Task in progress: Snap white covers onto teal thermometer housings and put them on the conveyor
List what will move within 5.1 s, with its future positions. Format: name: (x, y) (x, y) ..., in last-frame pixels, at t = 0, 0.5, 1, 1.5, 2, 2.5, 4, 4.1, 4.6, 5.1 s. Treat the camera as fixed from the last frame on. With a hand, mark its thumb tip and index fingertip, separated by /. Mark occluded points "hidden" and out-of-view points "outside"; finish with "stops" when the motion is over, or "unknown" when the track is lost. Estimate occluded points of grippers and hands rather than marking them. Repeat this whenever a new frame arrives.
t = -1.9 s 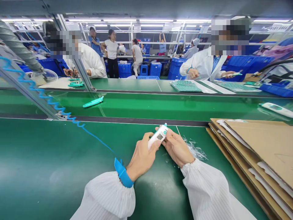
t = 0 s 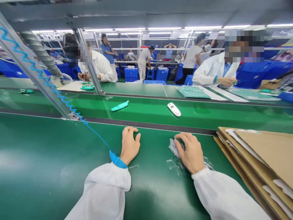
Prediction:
teal thermometer housing: (120, 106) (127, 106) (132, 106) (146, 121) (163, 138) (167, 141) (150, 130) (151, 131) (149, 131) (153, 132)
white thermometer cover: hidden hidden hidden hidden hidden hidden hidden outside (178, 137) (165, 142)
left hand: (138, 134)/(138, 131) (119, 108)/(116, 106) (134, 109)/(131, 107) (151, 128)/(147, 128) (160, 142)/(161, 143) (163, 147)/(164, 144) (155, 137)/(153, 136) (155, 135)/(154, 137) (155, 134)/(154, 136) (163, 141)/(156, 138)
right hand: (175, 140)/(174, 138) (171, 143)/(169, 145) (170, 143)/(169, 145) (169, 143)/(168, 145) (172, 139)/(172, 137) (172, 141)/(172, 148) unknown

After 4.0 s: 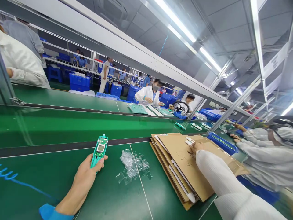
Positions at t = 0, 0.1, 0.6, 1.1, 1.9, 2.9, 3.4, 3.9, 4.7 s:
teal thermometer housing: (99, 150) (100, 151) (97, 152) (102, 151) (112, 153) (110, 155) (108, 156) (116, 143) (125, 130)
white thermometer cover: hidden (189, 142) (122, 151) (110, 157) (116, 151) (111, 155) (107, 155) (116, 142) (125, 129)
left hand: (106, 156)/(104, 156) (105, 154)/(105, 157) (105, 153)/(104, 156) (113, 159)/(107, 157) (114, 162)/(114, 151) (115, 165)/(114, 160) (106, 160)/(112, 157) (95, 158)/(98, 156) (96, 161)/(99, 157)

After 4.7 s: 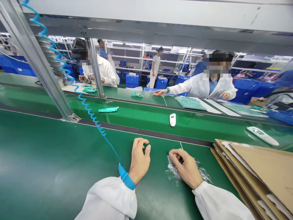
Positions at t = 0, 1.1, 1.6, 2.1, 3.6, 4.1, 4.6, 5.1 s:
teal thermometer housing: (108, 110) (108, 110) (108, 110) (108, 110) (108, 110) (108, 110) (108, 110) (183, 115)
left hand: (147, 146)/(150, 143) (146, 150)/(149, 145) (146, 150)/(149, 146) (146, 149)/(149, 145) (150, 144)/(147, 142) (150, 144)/(147, 142) (142, 129)/(142, 128) (159, 122)/(156, 118)

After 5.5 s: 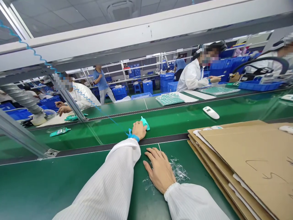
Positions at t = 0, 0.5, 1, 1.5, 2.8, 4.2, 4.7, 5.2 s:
teal thermometer housing: (145, 123) (148, 122) (82, 173) (59, 174) (52, 173) (92, 169) (78, 172) (77, 174)
white thermometer cover: (287, 129) (287, 129) hidden hidden hidden hidden (281, 139) (157, 149)
left hand: (146, 126)/(143, 124) (149, 125)/(146, 123) (133, 158)/(133, 155) (130, 165)/(132, 160) (124, 158)/(124, 157) (128, 160)/(130, 155) (127, 160)/(131, 159) (123, 157)/(132, 154)
right hand: (147, 160)/(144, 154) (147, 160)/(145, 154) (146, 158)/(145, 157) (134, 169)/(136, 172) (153, 160)/(157, 161) unknown

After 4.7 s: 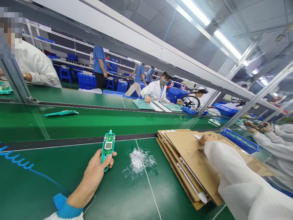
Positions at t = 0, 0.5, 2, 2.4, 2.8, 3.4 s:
teal thermometer housing: (108, 149) (112, 148) (117, 155) (118, 154) (123, 129) (141, 119)
white thermometer cover: (198, 137) (150, 139) (117, 156) (118, 154) (123, 128) (141, 118)
teal thermometer housing: (62, 113) (62, 113) (62, 113) (62, 113) (62, 113) (95, 116)
left hand: (115, 151)/(114, 152) (110, 149)/(114, 147) (120, 161)/(120, 156) (122, 161)/(121, 156) (104, 155)/(103, 150) (100, 156)/(102, 151)
right hand: (197, 133)/(201, 138) (145, 132)/(151, 136) (127, 145)/(119, 145) (121, 149)/(115, 147) (120, 124)/(121, 126) (109, 118)/(108, 114)

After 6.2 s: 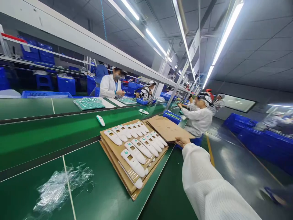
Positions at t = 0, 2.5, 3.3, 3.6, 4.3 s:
white thermometer cover: (113, 137) (113, 137) (113, 137) (113, 137) (87, 137)

